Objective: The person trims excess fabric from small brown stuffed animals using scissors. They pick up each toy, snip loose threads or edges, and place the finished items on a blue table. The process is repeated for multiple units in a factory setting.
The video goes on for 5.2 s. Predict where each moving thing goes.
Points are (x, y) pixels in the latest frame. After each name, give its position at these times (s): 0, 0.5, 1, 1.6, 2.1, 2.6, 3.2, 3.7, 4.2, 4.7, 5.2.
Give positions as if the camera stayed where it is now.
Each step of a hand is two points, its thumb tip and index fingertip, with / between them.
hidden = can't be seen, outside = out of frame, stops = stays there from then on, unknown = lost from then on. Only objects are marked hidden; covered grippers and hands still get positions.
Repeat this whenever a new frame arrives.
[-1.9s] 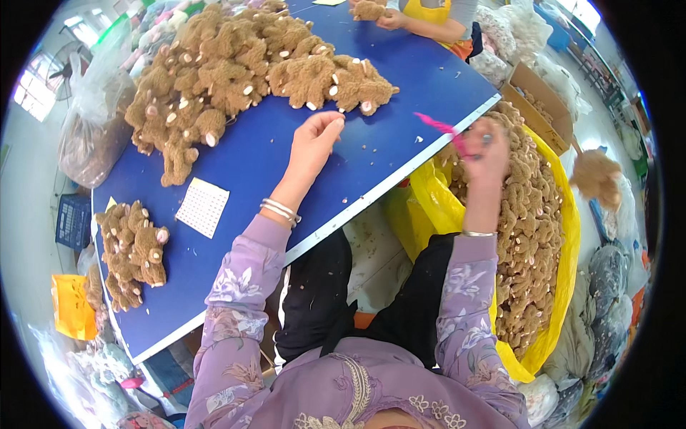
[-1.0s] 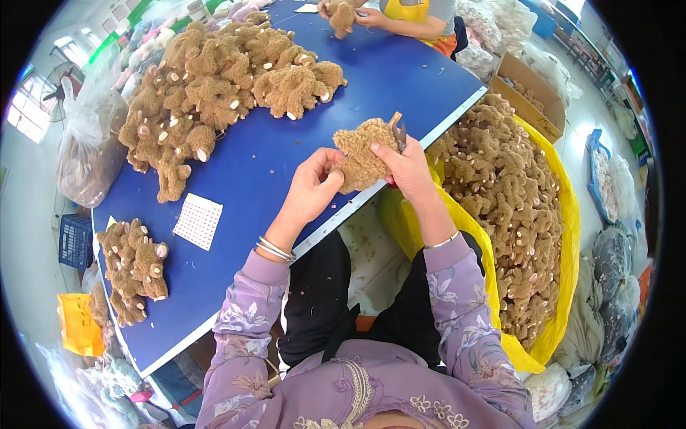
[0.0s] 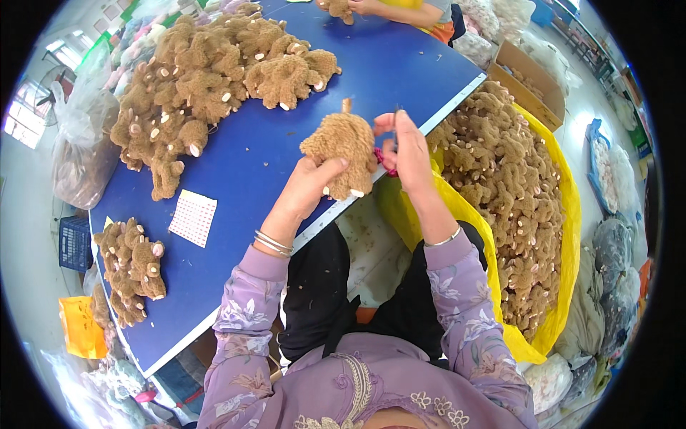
small scissors with pink cord: (396, 134) (371, 155) hidden hidden (355, 158) (356, 171) (367, 165) (392, 137) (410, 120) (408, 126) (390, 141)
brown stuffed animal: (341, 152) (334, 147) (370, 128) (336, 148) (328, 152) (332, 163) (331, 155) (353, 158) (376, 160) (373, 158) (337, 118)
left hand: (343, 157)/(349, 151) (339, 153)/(347, 148) (357, 170)/(349, 143) (327, 141)/(329, 129) (317, 138)/(320, 130) (327, 148)/(327, 140) (323, 143)/(322, 138) (348, 149)/(343, 139) (375, 198)/(367, 220) (352, 165)/(350, 160) (327, 144)/(321, 140)
right hand: (393, 114)/(378, 128) (357, 160)/(374, 162) (367, 133)/(366, 119) (347, 155)/(347, 152) (354, 166)/(365, 163) (350, 180)/(362, 174) (351, 164)/(359, 162) (371, 138)/(372, 134) (391, 122)/(380, 123) (389, 129)/(377, 128) (377, 127)/(374, 137)

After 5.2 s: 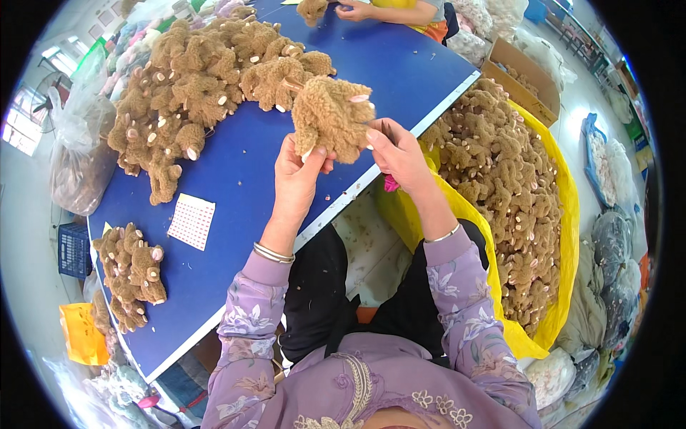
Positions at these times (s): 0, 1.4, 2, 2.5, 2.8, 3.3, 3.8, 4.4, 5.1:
small scissors with pink cord: (386, 139) (360, 167) (379, 159) (390, 157) (397, 142) (385, 144) (377, 152) (454, 150) (411, 135)
brown stuffed animal: (332, 118) (311, 143) (320, 147) (322, 150) (328, 151) (342, 156) (331, 162) (508, 83) hidden
left hand: (323, 144)/(317, 141) (315, 140)/(315, 130) (322, 147)/(320, 130) (307, 139)/(313, 126) (312, 140)/(317, 125) (334, 149)/(335, 132) (320, 140)/(327, 136) (272, 119)/(277, 118) (111, 144)/(116, 152)
right hand: (373, 126)/(370, 136) (348, 171)/(359, 158) (356, 154)/(366, 146) (367, 160)/(374, 157) (373, 148)/(373, 147) (355, 154)/(351, 147) (344, 168)/(353, 158) (468, 107)/(437, 96) (396, 128)/(386, 135)

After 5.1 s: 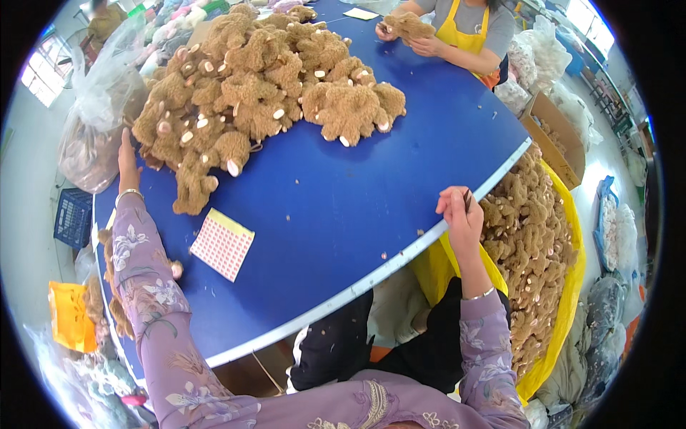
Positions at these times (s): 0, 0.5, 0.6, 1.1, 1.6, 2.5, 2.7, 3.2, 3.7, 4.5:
small scissors with pink cord: (467, 202) (463, 203) (462, 203) (451, 190) (436, 202) (458, 195) (452, 205) (464, 229) (447, 211) (444, 199)
brown stuffed animal: hidden hidden (151, 116) (151, 116) (151, 116) (151, 116) (151, 116) (155, 116) (175, 151) (227, 237)
large pile of brown stuffed animals: (252, 91) (287, 89) (312, 85) (368, 98) (408, 99) (339, 96) stops
sheet of red stickers: (222, 245) (223, 254) (228, 256) (234, 275) (241, 300) stops
left hand: (128, 130)/(132, 139) (187, 85)/(190, 87) (205, 84)/(206, 86) (273, 76)/(250, 76) (322, 224)/(289, 177) (178, 129)/(155, 135) (162, 128)/(141, 134) (201, 81)/(185, 78) (241, 146)/(225, 115) (227, 226)/(201, 194)
right hand: (454, 192)/(443, 196) (455, 192)/(445, 199) (454, 189)/(445, 198) (444, 178)/(435, 185) (429, 192)/(418, 199) (436, 194)/(431, 197) (440, 195)/(434, 200) (456, 217)/(447, 216) (438, 200)/(435, 207) (436, 192)/(428, 197)

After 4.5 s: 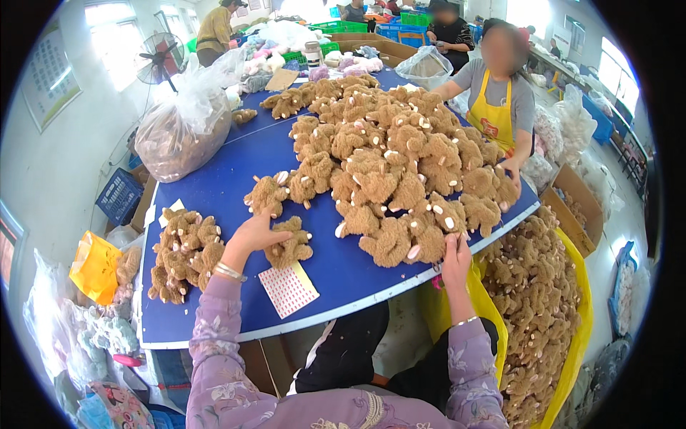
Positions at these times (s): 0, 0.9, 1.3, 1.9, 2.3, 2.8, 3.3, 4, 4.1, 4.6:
small scissors with pink cord: (458, 245) (465, 246) (444, 230) (417, 265) (429, 247) (422, 252) (410, 263) (444, 236) stops
brown stuffed animal: (287, 242) (379, 281) (395, 256) (395, 251) (401, 238) (390, 236) (386, 238) (402, 239) (401, 236) (395, 226)
left hand: (290, 234)/(273, 207) (383, 271)/(394, 256) (393, 245)/(399, 233) (395, 246)/(389, 226) (395, 233)/(386, 217) (388, 238)/(389, 227) (382, 232)/(381, 219) (385, 244)/(387, 226) (381, 238)/(384, 220) (377, 223)/(379, 215)
right hand: (452, 237)/(446, 242) (457, 236)/(444, 244) (437, 223)/(425, 229) (399, 265)/(402, 250) (412, 247)/(411, 241) (405, 252)/(405, 254) (393, 266)/(395, 264) (423, 232)/(424, 233) (426, 232)/(427, 231) (430, 236)/(431, 226)

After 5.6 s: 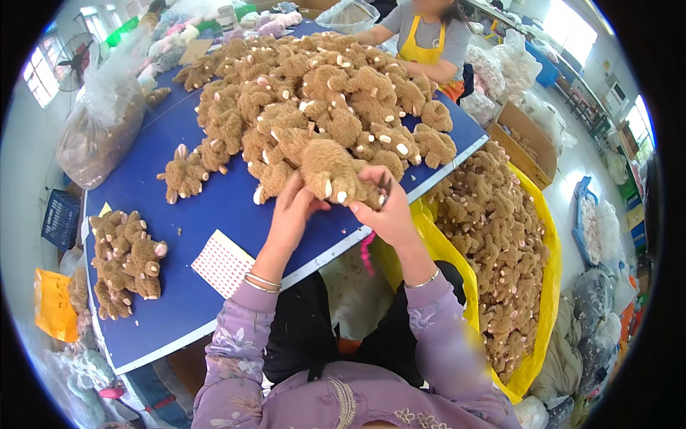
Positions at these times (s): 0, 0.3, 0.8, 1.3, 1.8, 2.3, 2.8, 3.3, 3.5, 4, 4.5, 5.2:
small scissors with pink cord: (382, 195) (361, 218) (366, 199) (369, 193) (368, 185) (371, 187) (353, 211) (353, 222) (337, 238) (387, 183) (425, 176) (392, 192)
brown stuffed animal: (336, 175) (326, 186) (303, 177) (303, 181) (315, 184) (320, 185) (316, 184) (305, 184) (304, 187) (342, 194) (381, 183) (354, 190)
left hand: (317, 191)/(315, 164) (318, 199)/(324, 178) (300, 179)/(304, 167) (302, 184)/(304, 171) (322, 191)/(312, 173) (328, 196)/(318, 178) (322, 193)/(321, 186) (307, 183)/(305, 177) (305, 184)/(302, 174) (329, 210)/(335, 202) (312, 187)/(316, 202) (352, 212)/(344, 194)
right hand: (352, 206)/(359, 179) (340, 225)/(339, 207) (342, 204)/(346, 188) (352, 188)/(361, 185) (348, 192)/(351, 196) (350, 198)/(353, 202) (341, 213)/(349, 205) (347, 222)/(350, 212) (337, 234)/(337, 224) (362, 189)/(367, 194) (401, 172)/(395, 165) (371, 181)/(366, 174)

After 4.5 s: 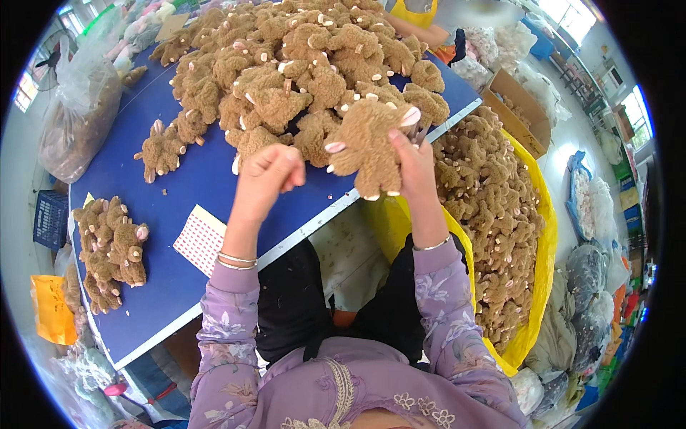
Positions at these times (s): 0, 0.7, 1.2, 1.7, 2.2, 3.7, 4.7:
small scissors with pink cord: (418, 136) (382, 154) (378, 153) (375, 152) (376, 146) (360, 152) (354, 161)
brown stuffed animal: (370, 145) (340, 152) (339, 160) (324, 147) (331, 159) (320, 163) (317, 170)
left hand: (293, 151)/(299, 166) (339, 176)/(329, 157) (341, 184)/(328, 152) (317, 158)/(316, 140) (326, 174)/(329, 154) (310, 163)/(318, 151) (327, 172)/(327, 150)
right hand: (391, 132)/(385, 125) (359, 142)/(352, 135) (361, 144)/(351, 135) (353, 147)/(346, 144) (352, 146)/(345, 151) (340, 150)/(345, 161) (338, 155)/(344, 161)

